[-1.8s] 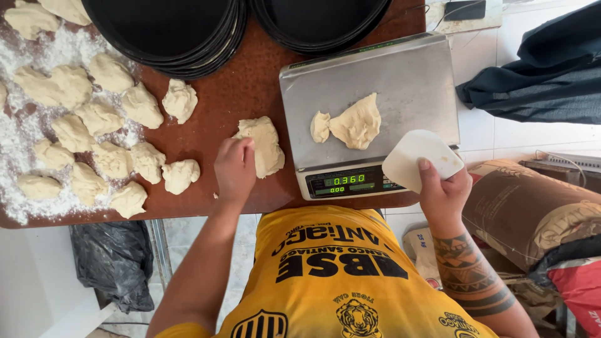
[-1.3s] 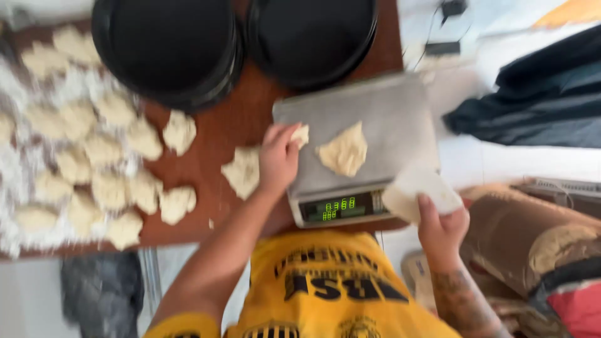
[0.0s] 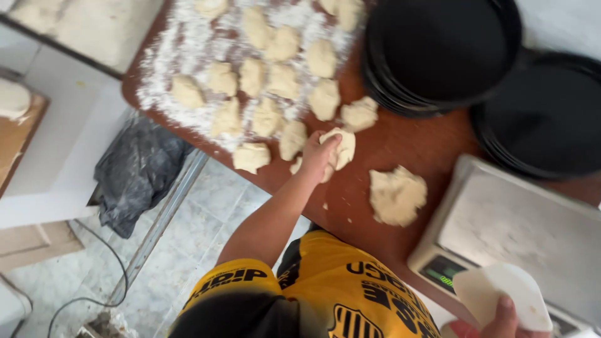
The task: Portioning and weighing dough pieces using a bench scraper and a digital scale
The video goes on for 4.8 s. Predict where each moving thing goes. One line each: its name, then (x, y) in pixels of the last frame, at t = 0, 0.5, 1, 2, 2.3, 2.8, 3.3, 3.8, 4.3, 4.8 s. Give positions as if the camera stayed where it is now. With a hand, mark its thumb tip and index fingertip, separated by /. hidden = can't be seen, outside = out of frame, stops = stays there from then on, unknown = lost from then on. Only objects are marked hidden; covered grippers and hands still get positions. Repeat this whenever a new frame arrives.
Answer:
white plastic bench scraper: hidden hidden (438, 260) (388, 188) (380, 173) (390, 200) (462, 237) outside outside (591, 293)
rounded dough portion: (338, 148) (258, 85) (215, 42) stops
lumpy oblong dough portion: hidden hidden hidden hidden hidden (374, 200) (422, 197) outside stops
left hand: (339, 136)/(330, 138) (249, 80)/(229, 76) (267, 77)/(264, 65) (386, 209)/(380, 185) (371, 211)/(367, 190) (368, 214)/(364, 196) (417, 201)/(410, 154) (591, 268)/outside (461, 234)/(461, 227) (500, 241)/(515, 227)

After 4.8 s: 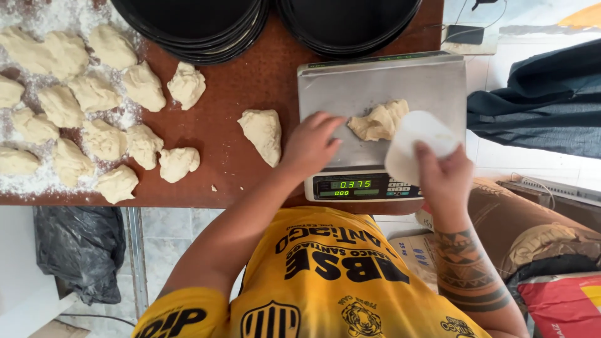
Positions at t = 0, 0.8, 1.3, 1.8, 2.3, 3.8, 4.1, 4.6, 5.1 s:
white plastic bench scraper: (420, 146) (375, 129) (416, 160) (443, 158) (431, 151) (282, 185) (250, 148) (248, 127) (258, 131)
lumpy oblong dough portion: (378, 121) (378, 121) (378, 121) (378, 121) (382, 121) (259, 71) stops
leftover dough lump: (262, 133) (262, 133) (262, 133) (262, 133) (262, 133) (255, 137) (244, 141) (256, 129) (256, 129)
left hand: (341, 140)/(345, 121) (255, 142)/(253, 131) (276, 158)/(266, 155) (256, 148)/(255, 140) (359, 140)/(359, 114) (242, 169)/(241, 146) (232, 171)/(221, 146) (244, 153)/(236, 134) (192, 194)/(176, 184)
right hand: (413, 144)/(430, 147) (374, 129)/(387, 121) (416, 159)/(431, 168) (447, 156)/(456, 170) (435, 150)/(444, 156) (274, 187)/(293, 187) (247, 149)/(262, 141) (258, 132)/(262, 132) (249, 127)/(267, 120)

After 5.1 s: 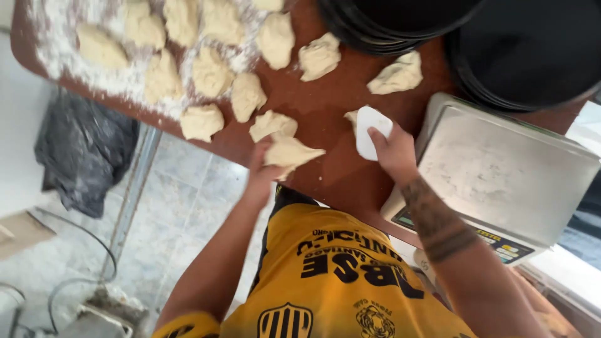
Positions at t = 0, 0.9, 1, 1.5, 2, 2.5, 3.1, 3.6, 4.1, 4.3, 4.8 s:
white plastic bench scraper: (373, 132) outside outside (570, 252) (497, 271) (474, 283) (463, 165) (464, 216) (522, 267) (541, 275) (561, 267)
wedge-shaped dough portion: (291, 154) (504, 173) stops
left hand: (286, 166)/(274, 149) (379, 132)/(373, 124) (359, 143)/(352, 137) (336, 142)/(332, 134) (429, 159)/(445, 147) (456, 177)/(454, 170) (451, 170)/(446, 164) (367, 141)/(376, 133) (357, 140)/(365, 135) (363, 159)/(373, 156) (439, 172)/(450, 164)
right hand: (370, 126)/(383, 125) outside outside (580, 253)/(585, 252) (503, 274)/(507, 273) (480, 284)/(483, 287) (459, 173)/(468, 176) (463, 213)/(473, 229) (531, 267)/(535, 271) (552, 276)/(555, 277) (573, 273)/(569, 273)

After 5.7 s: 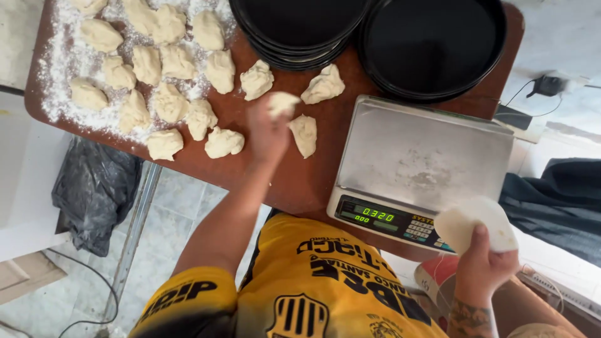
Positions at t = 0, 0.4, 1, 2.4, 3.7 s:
white plastic bench scraper: (474, 225) (437, 211) (432, 225) (330, 137) (258, 170)
wedge-shaped dough portion: (281, 104) (253, 123) stops
leftover dough lump: (303, 134) (307, 134) (295, 163) (168, 316) (254, 200)
left hand: (288, 114)/(277, 94) (326, 157)/(312, 117) (295, 161)/(303, 150) (163, 306)/(165, 308) (242, 201)/(235, 185)
right hand: (480, 226)/(488, 220) (440, 212)/(445, 222) (439, 224)/(442, 218) (334, 135)/(344, 132) (253, 164)/(260, 157)

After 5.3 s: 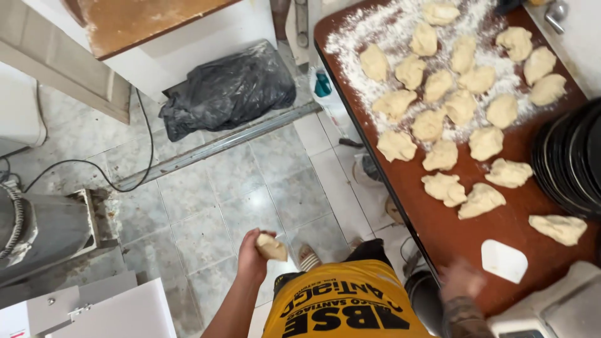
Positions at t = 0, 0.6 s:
leftover dough lump: (270, 248) (291, 160)
left hand: (260, 231)/(262, 233) (289, 150)/(276, 129)
right hand: (439, 269)/(446, 267) (291, 144)/(289, 156)

